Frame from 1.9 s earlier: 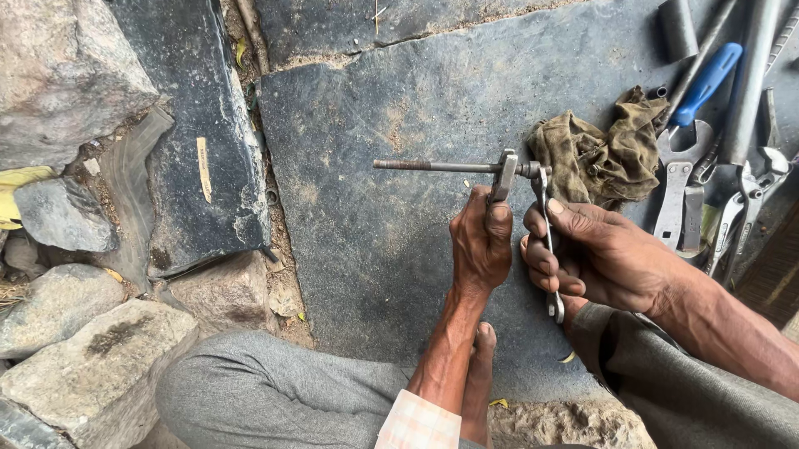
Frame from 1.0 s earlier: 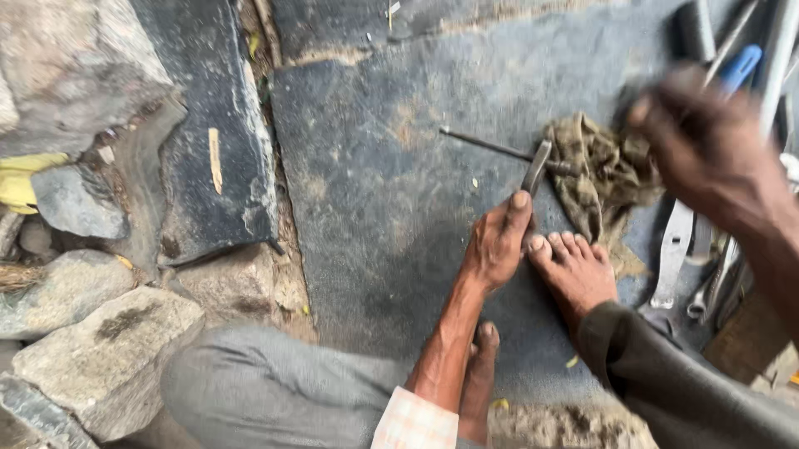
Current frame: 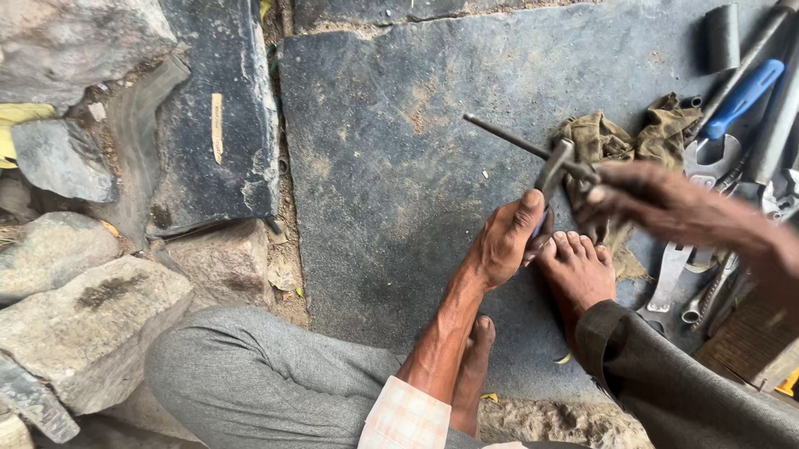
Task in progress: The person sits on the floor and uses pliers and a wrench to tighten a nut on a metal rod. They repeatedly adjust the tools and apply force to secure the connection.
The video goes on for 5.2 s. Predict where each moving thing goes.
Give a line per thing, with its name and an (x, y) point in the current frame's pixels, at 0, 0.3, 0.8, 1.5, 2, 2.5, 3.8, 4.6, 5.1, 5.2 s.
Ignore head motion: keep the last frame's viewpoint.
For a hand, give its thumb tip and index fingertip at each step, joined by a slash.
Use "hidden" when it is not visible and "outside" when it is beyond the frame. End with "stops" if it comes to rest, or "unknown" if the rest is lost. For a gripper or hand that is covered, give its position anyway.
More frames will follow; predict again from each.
pliers with purple-blue handles: (549, 178) (588, 180) (551, 164) (567, 173) (542, 156) (566, 210) (572, 205) (566, 202) (571, 205) (561, 201)
threaded metal rod with nut: (527, 146) (551, 147) (523, 139) (537, 138) (513, 133) (564, 152) (560, 149) (557, 146) (565, 151) (557, 152)
small flat steel wrench: (589, 200) (546, 197) (601, 206) hidden hidden hidden hidden hidden hidden hidden
left hand: (525, 195)/(540, 237) (566, 195)/(553, 212) (531, 182)/(544, 227) (545, 200)/(543, 231) (535, 178)/(526, 207) (554, 235)/(536, 192) (571, 226)/(543, 189) (559, 226)/(532, 194) (559, 228)/(536, 206) (554, 225)/(527, 194)
right hand: (552, 246)/(547, 222) (567, 279)/(547, 237) (611, 201)/(593, 215) (640, 181)/(601, 161) (606, 184)/(593, 166) (614, 213)/(612, 215) (599, 222)/(615, 186) (611, 213)/(605, 197) (588, 201)/(624, 190) (579, 216)/(621, 184)

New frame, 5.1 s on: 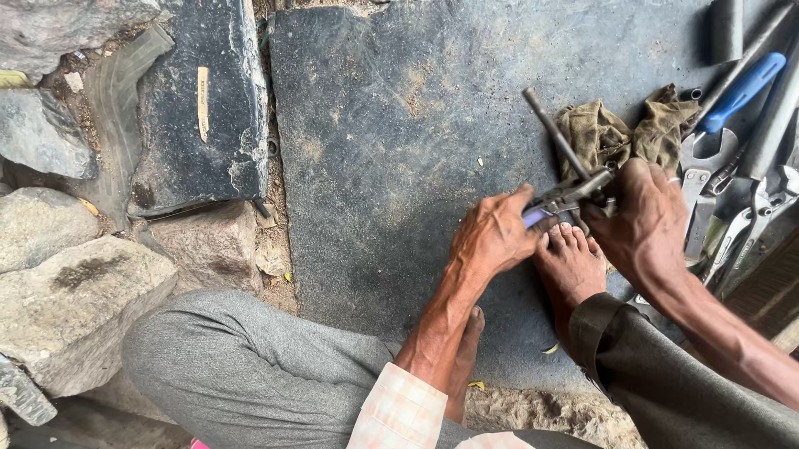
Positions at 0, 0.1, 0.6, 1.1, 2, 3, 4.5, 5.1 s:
right hand: (582, 194)/(618, 184) (571, 208)/(614, 178) (585, 199)/(623, 182) (579, 208)/(583, 194) (596, 209)/(589, 213) (589, 212)/(579, 208) (605, 196)/(600, 205) (608, 211)/(610, 202)

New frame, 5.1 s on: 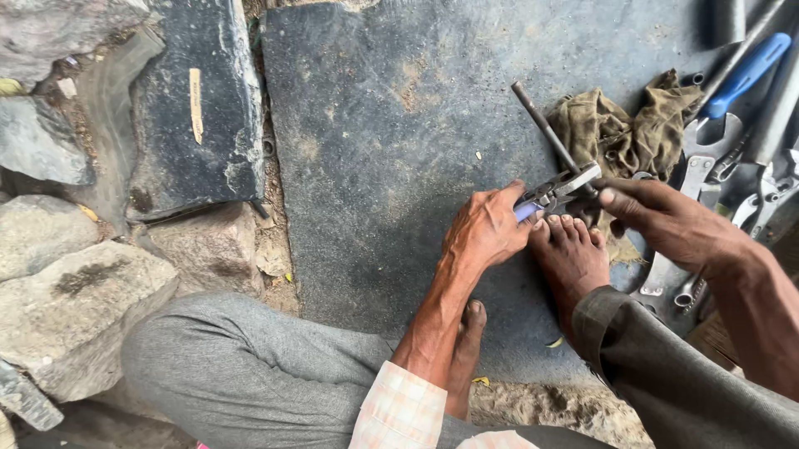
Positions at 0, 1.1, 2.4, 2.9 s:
left hand: (535, 219)/(518, 186) (537, 218)/(523, 183) (530, 214)/(520, 190) (533, 220)/(520, 203)
right hand: (608, 204)/(610, 194) (600, 212)/(596, 209) (575, 198)/(585, 191) (597, 208)/(590, 205)

